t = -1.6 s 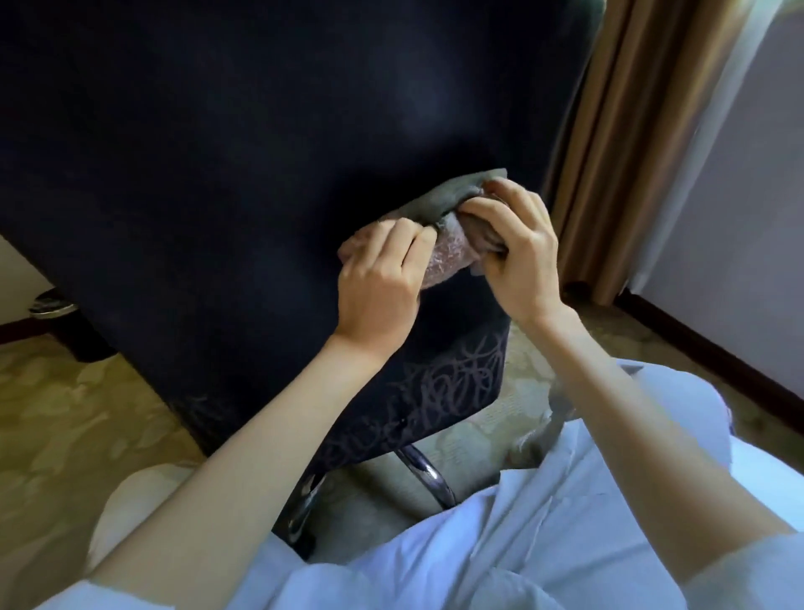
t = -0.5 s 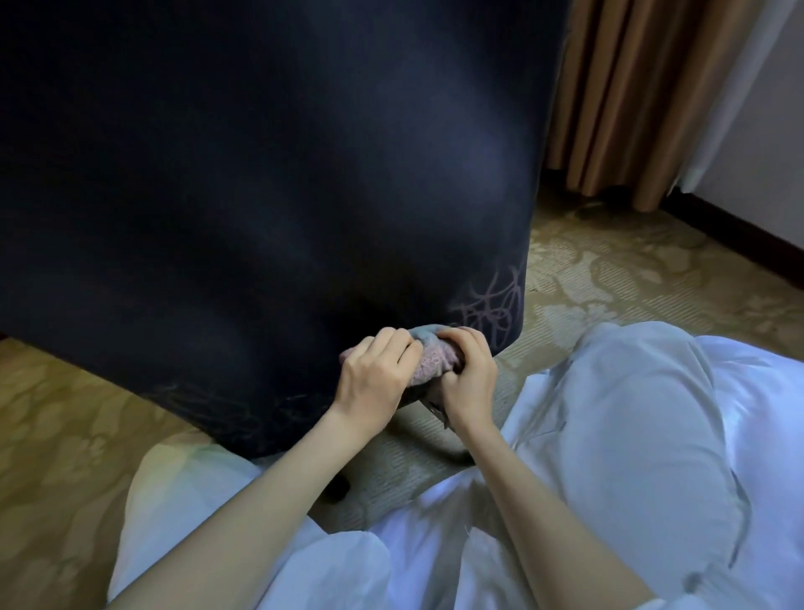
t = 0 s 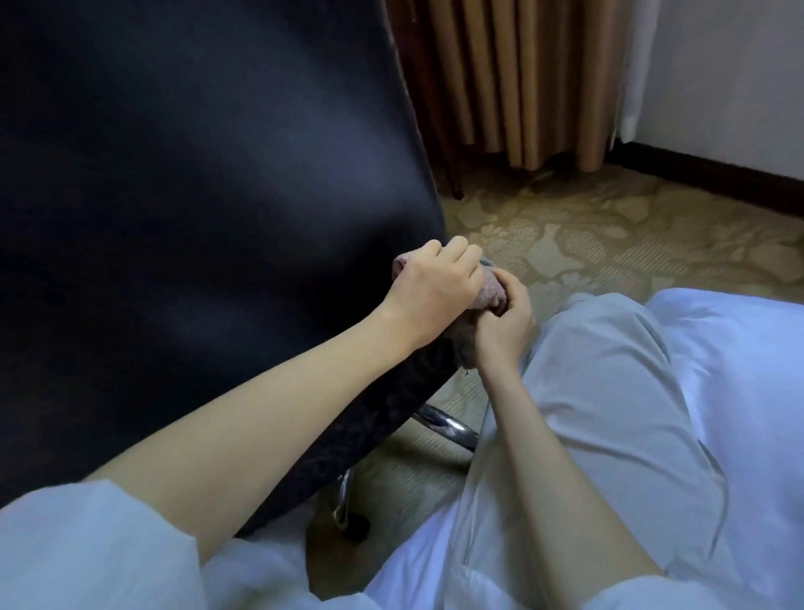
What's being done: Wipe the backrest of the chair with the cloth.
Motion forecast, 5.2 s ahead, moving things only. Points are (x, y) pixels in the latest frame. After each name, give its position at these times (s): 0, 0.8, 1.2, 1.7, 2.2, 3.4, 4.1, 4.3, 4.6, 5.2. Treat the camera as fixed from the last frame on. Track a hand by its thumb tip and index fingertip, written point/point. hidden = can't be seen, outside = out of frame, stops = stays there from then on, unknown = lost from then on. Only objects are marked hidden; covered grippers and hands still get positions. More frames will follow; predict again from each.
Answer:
pink and grey cloth: (477, 284) (463, 300) (401, 350) (396, 338) (412, 233) (433, 226) (423, 273) (459, 208) (447, 204) (405, 289)
black swivel office chair: (226, 239) (301, 250) (285, 247) (264, 239) (253, 213) (281, 189) (275, 189) (302, 178) (317, 177) (306, 201)
left hand: (451, 268)/(453, 285) (473, 307)/(472, 307) (394, 375)/(410, 357) (403, 346)/(406, 341) (424, 244)/(420, 251) (452, 231)/(453, 222) (428, 285)/(428, 286) (472, 214)/(468, 216) (454, 212)/(457, 211) (415, 298)/(417, 304)
right hand: (487, 313)/(484, 272) (477, 335)/(477, 322) (420, 388)/(418, 365) (422, 367)/(419, 344) (438, 286)/(436, 246) (455, 275)/(444, 241) (452, 317)/(448, 273) (485, 260)/(483, 219) (470, 249)/(462, 214) (427, 340)/(421, 298)

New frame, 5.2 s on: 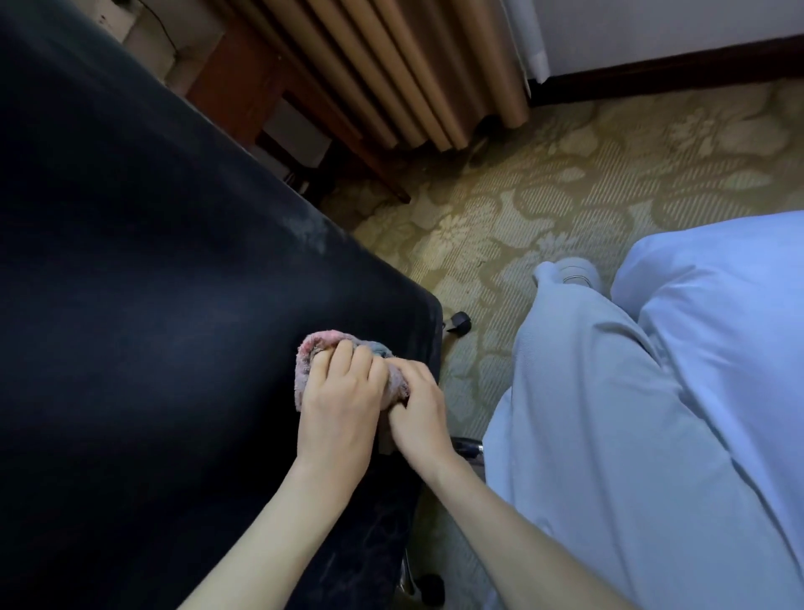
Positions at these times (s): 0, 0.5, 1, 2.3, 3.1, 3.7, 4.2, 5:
pink and grey cloth: (352, 365) (428, 291) (400, 349) (405, 332) (388, 452) (391, 350) (316, 460) (415, 384)
black swivel office chair: (195, 327) (243, 324) (225, 331) (227, 347) (190, 402) (220, 357) (157, 413) (244, 348)
left hand: (362, 377)/(369, 379) (426, 311)/(431, 306) (416, 367)/(415, 363) (420, 338)/(418, 349) (384, 480)/(390, 455) (401, 358)/(404, 342) (358, 477)/(353, 449) (426, 385)/(433, 371)
right hand: (401, 405)/(376, 363) (460, 331)/(451, 299) (434, 371)/(422, 361) (437, 369)/(427, 343) (427, 452)/(420, 434) (425, 393)/(406, 364) (374, 510)/(350, 471) (450, 402)/(439, 396)

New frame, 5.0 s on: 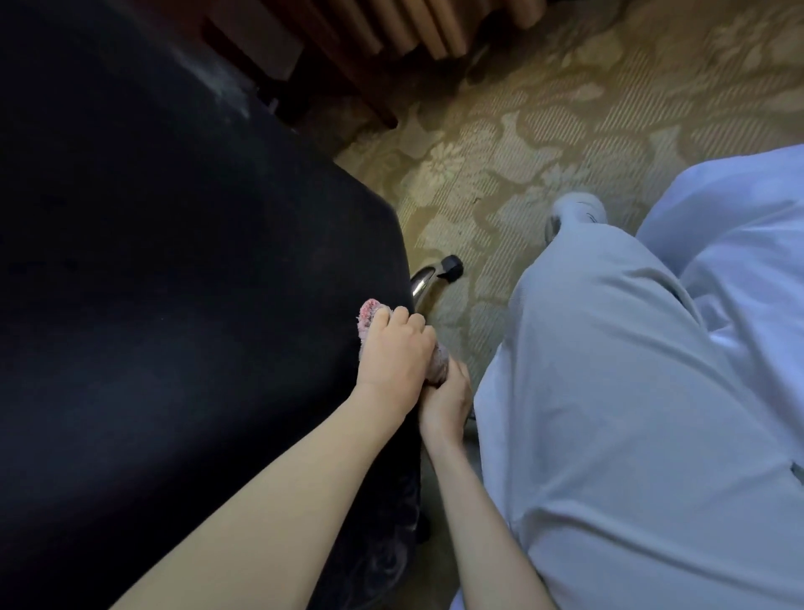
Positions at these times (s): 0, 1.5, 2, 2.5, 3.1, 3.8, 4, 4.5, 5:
pink and grey cloth: (402, 342) (350, 502) (389, 427) (155, 500) outside outside hidden outside outside
black swivel office chair: (188, 302) (110, 387) (153, 355) outside outside outside hidden hidden outside
left hand: (416, 344)/(423, 328) (358, 545)/(362, 490) (394, 478)/(387, 456) (183, 545)/(191, 493) outside outside unknown
right hand: (442, 363)/(430, 355) (382, 479)/(370, 475) (428, 416)/(411, 413) (283, 499)/(224, 438) outside outside/(188, 597) unknown

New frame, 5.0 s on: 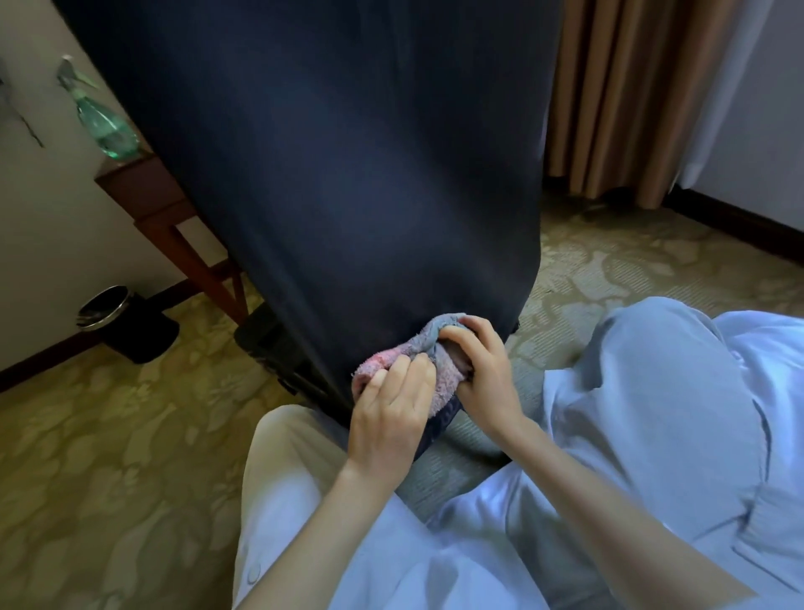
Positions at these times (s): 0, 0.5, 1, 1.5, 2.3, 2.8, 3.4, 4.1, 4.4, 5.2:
pink and grey cloth: (421, 360) (335, 310) (368, 416) (345, 393) (406, 435) (379, 344) (424, 440) (416, 358) (429, 421) (389, 386)
black swivel office chair: (364, 189) (346, 189) (370, 214) (365, 233) (394, 241) (375, 253) (379, 259) (373, 266) (371, 268) (371, 275)
left hand: (414, 376)/(429, 361) (290, 330)/(309, 299) (318, 458)/(345, 416) (286, 405)/(308, 381) (383, 438)/(394, 448) (338, 351)/(348, 335) (401, 450)/(401, 457) (388, 365)/(394, 362) (412, 441)/(415, 443) (356, 396)/(363, 388)
right hand: (455, 358)/(439, 332) (389, 302)/(360, 257) (412, 414)/(380, 381) (392, 395)/(362, 355) (434, 436)/(416, 408) (408, 346)/(391, 305) (443, 439)/(428, 421) (438, 355)/(426, 330) (449, 418)/(436, 400) (415, 382)/(398, 355)

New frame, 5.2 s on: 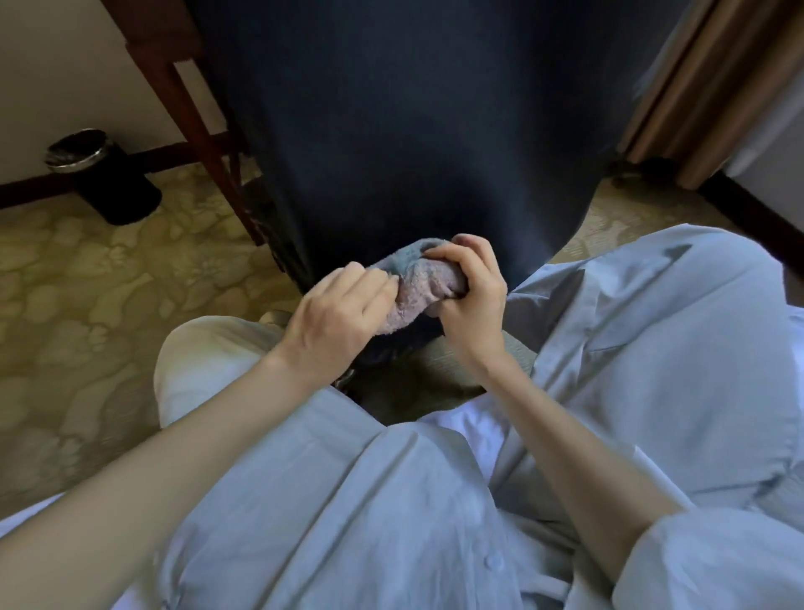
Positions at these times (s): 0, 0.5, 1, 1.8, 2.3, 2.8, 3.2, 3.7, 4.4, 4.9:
pink and grey cloth: (415, 283) (386, 332) (405, 370) (343, 317) (377, 369) (379, 381) (370, 319) (352, 191) (430, 330) (445, 337)
black swivel office chair: (427, 151) (436, 151) (429, 178) (439, 143) (438, 167) (435, 173) (442, 147) (459, 104) (427, 144) (407, 142)
left hand: (381, 283)/(388, 277) (363, 336)/(374, 331) (384, 374)/(385, 382) (293, 320)/(310, 316) (333, 373)/(345, 379) (321, 396)/(340, 393) (327, 323)/(338, 312) (279, 203)/(285, 171) (408, 343)/(408, 343) (413, 353)/(417, 350)
right hand: (439, 289)/(431, 254) (414, 331)/(406, 304) (434, 374)/(419, 357) (369, 326)/(363, 292) (406, 378)/(390, 356) (408, 383)/(392, 366) (406, 316)/(389, 289) (413, 206)/(398, 142) (458, 340)/(447, 316) (468, 341)/(455, 322)

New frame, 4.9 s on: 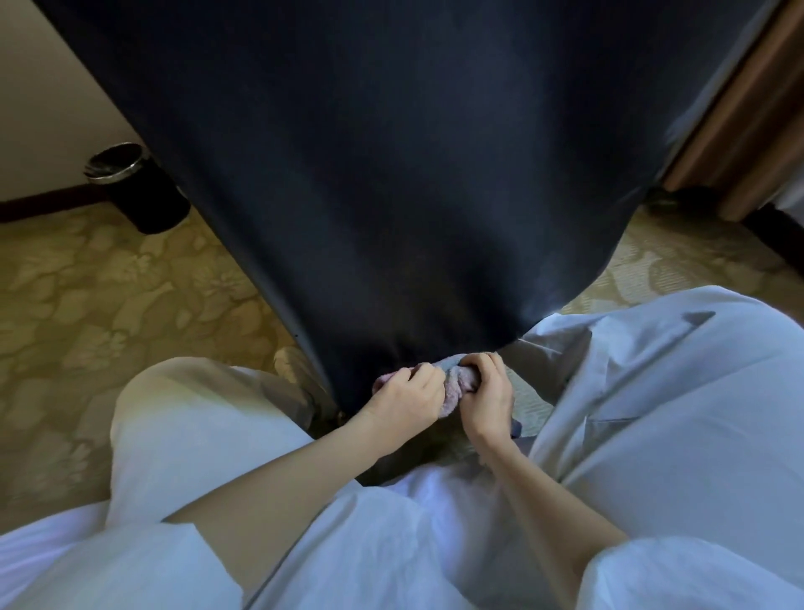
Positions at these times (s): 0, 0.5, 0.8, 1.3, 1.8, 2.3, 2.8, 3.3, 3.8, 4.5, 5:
pink and grey cloth: (446, 384) (411, 265) outside (403, 75) (459, 326) (476, 345) (461, 236) (212, 229) (344, 234) (541, 333) outside
black swivel office chair: (415, 176) (429, 113) (445, 112) (434, 71) (425, 113) (418, 125) (428, 82) (460, 49) (465, 88) (517, 197) (564, 90)
left hand: (409, 399)/(414, 397) (343, 262)/(355, 265) outside (292, 47)/(330, 42) (434, 320)/(438, 331) (444, 350)/(453, 355) (399, 225)/(423, 224) (194, 247)/(147, 178) (311, 253)/(279, 196) (482, 328)/(504, 290) outside
right hand: (470, 390)/(457, 369) (452, 289)/(433, 225) outside (479, 119)/outside (481, 336)/(478, 298) (494, 348)/(486, 329) (509, 250)/(491, 186) (256, 255)/(232, 172) (395, 257)/(380, 179) (572, 371)/(564, 315) outside

